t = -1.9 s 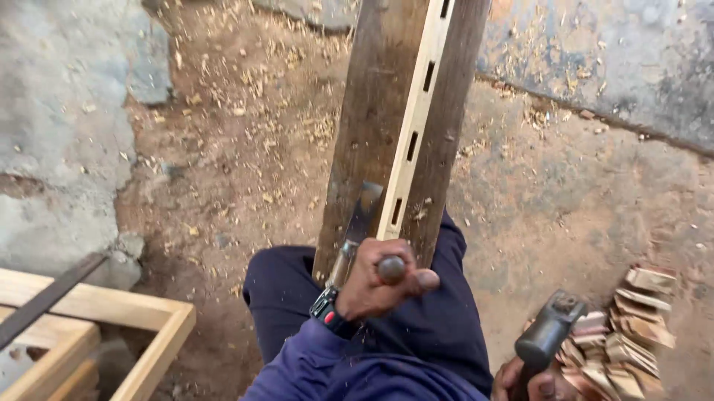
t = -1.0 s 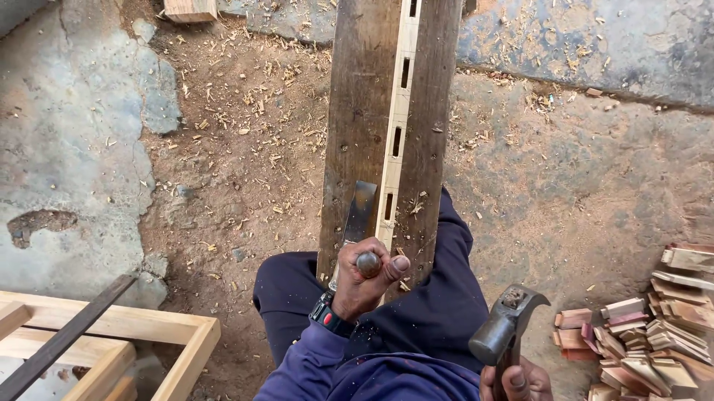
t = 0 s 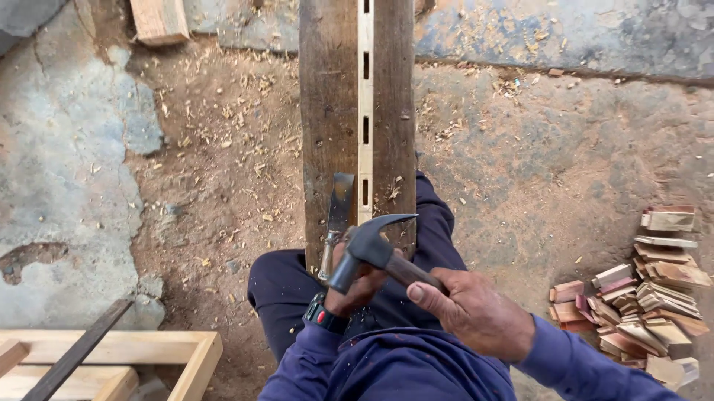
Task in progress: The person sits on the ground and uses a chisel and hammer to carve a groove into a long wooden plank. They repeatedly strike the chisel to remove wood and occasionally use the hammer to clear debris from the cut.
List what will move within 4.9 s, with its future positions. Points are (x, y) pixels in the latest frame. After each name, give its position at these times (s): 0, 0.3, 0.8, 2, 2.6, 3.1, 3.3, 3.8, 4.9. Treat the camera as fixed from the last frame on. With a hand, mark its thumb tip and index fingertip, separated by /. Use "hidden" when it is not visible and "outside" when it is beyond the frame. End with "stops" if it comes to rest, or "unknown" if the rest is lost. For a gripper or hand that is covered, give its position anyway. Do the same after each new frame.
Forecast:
claw hammer: (399, 267) (401, 276) (411, 282) (461, 276) (405, 289) (447, 288) (475, 295) (457, 305) (413, 287)
narrow wood-handled chisel: (364, 241) (363, 235) (362, 227) (366, 245) (372, 228) (375, 216) (362, 263) (348, 256) hidden
left hand: (389, 264)/(390, 249) (397, 266)/(398, 247) (390, 234)/(385, 229) (402, 236)/(383, 249) (393, 283)/(388, 270) (396, 249)/(388, 246) (405, 276)/(389, 279) (384, 252)/(367, 261) (402, 265)/(398, 253)
right hand: (421, 287)/(443, 309) (423, 314)/(445, 317) (419, 306)/(440, 321) (468, 296)/(465, 320) (420, 317)/(443, 323) (446, 326)/(455, 339) (479, 328)/(472, 343) (465, 325)/(464, 347) (422, 311)/(449, 317)

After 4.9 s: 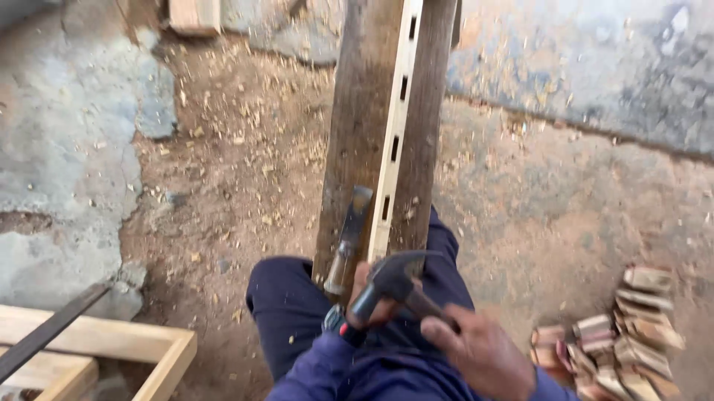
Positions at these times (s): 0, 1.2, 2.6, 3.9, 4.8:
claw hammer: (422, 303) (471, 280) (448, 189) (479, 288) (533, 182)
narrow wood-handled chisel: hidden (386, 207) (386, 204) (402, 205) (404, 207)
left hand: (413, 279)/(409, 267) (423, 205)/(404, 214) (411, 204)/(404, 205) (432, 213)/(412, 217) (431, 217)/(416, 215)
right hand: (431, 327)/(454, 337) (466, 300)/(465, 306) (440, 192)/(454, 205) (475, 299)/(469, 315) (497, 219)/(493, 230)

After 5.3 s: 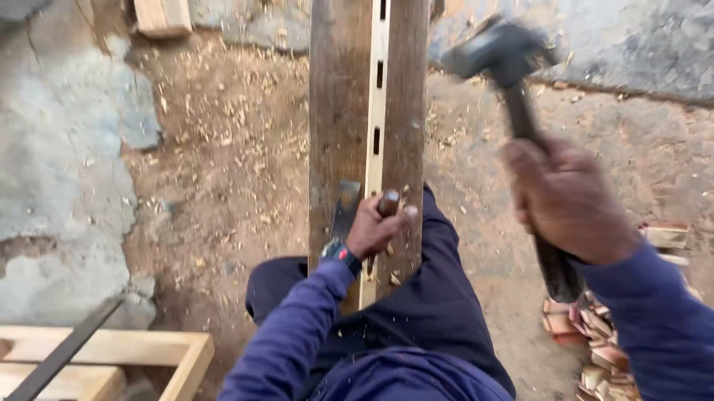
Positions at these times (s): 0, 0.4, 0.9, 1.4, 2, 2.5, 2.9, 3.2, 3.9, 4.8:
claw hammer: (524, 128) (535, 203) (518, 245) (564, 204) (431, 221) (438, 198) (438, 192) (431, 205) (460, 242) (409, 248)
narrow wood-handled chisel: (387, 205) (390, 212) (407, 234) (401, 224) (384, 212) (383, 205) (382, 203) (376, 214) (382, 247) (305, 288)
left hand: (411, 217)/(401, 220) (424, 225)/(403, 230) (435, 240)/(413, 238) (428, 231)/(408, 231) (412, 214)/(398, 213) (405, 211)/(403, 207) (406, 210)/(400, 203) (403, 212)/(394, 207) (409, 242)/(391, 249) (354, 291)/(335, 287)
right hand: (496, 171)/(496, 183) (529, 231)/(518, 243) (497, 274)/(490, 273) (515, 245)/(507, 245) (434, 233)/(450, 236) (430, 212)/(449, 214) (429, 219)/(452, 230) (423, 215)/(447, 221) (441, 246)/(453, 268) (382, 258)/(397, 253)

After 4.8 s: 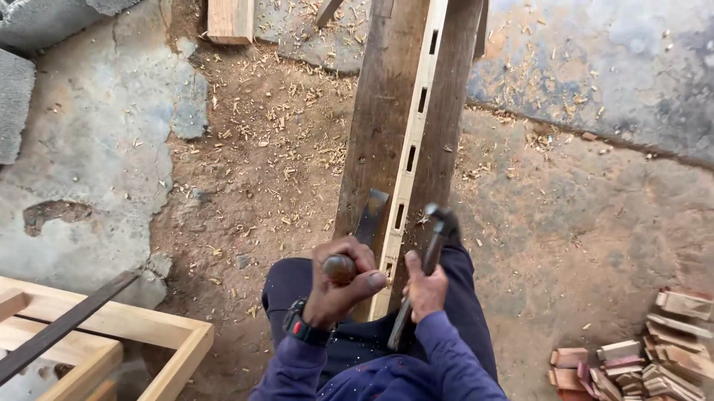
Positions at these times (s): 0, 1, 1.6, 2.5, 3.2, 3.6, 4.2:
claw hammer: (428, 262) (509, 298) (506, 314) (459, 281) (428, 225) stops
narrow wood-handled chisel: (339, 268) (384, 256) (405, 298) (402, 326) (399, 318) (387, 313) (402, 314)
left hand: (384, 278)/(365, 273) (418, 264)/(399, 268) (436, 300)/(417, 298) (431, 340)/(418, 325) (431, 296)/(416, 303) (411, 391)/(388, 387) (429, 386)/(431, 383)
right hand: (401, 268)/(416, 266) (489, 296)/(491, 304) (506, 328)/(495, 330) (444, 281)/(444, 295) (408, 277)/(394, 306) (376, 323)/(380, 334) (398, 321)/(401, 339)

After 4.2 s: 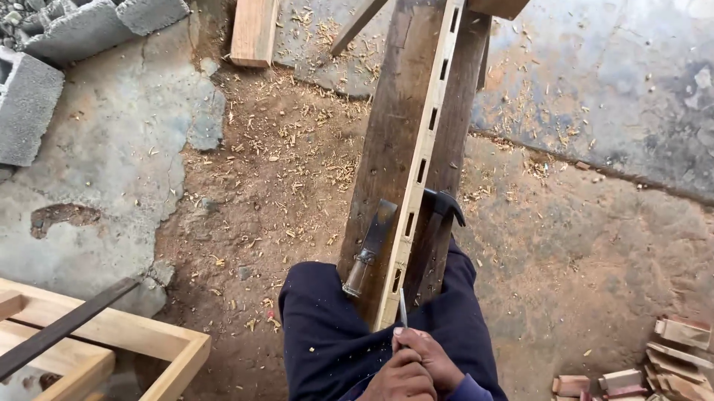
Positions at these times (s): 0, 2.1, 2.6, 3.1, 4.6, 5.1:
claw hammer: (431, 234) (431, 234) (431, 234) (431, 234) (417, 356) (443, 370)
narrow wood-handled chisel: (404, 323) hidden (411, 295) (396, 296) (401, 300) (403, 304)

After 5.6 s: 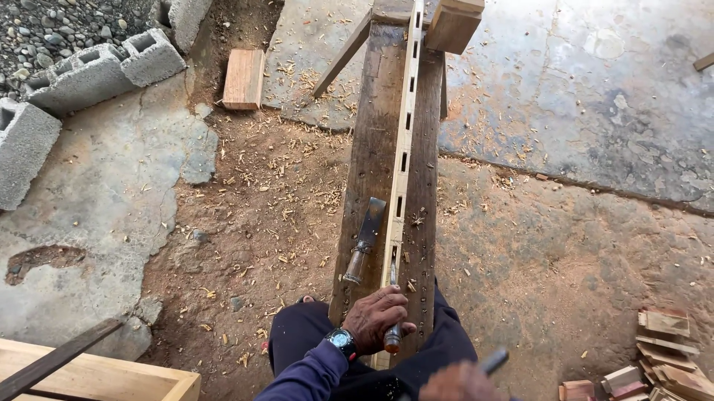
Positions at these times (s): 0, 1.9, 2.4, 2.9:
claw hammer: (482, 369) hidden hidden (496, 358)
narrow wood-handled chisel: (393, 301) (403, 216) (402, 314) (406, 316)
left hand: (411, 329)/(399, 316) (428, 227)/(413, 232) (436, 357)/(414, 342) (436, 354)/(415, 341)

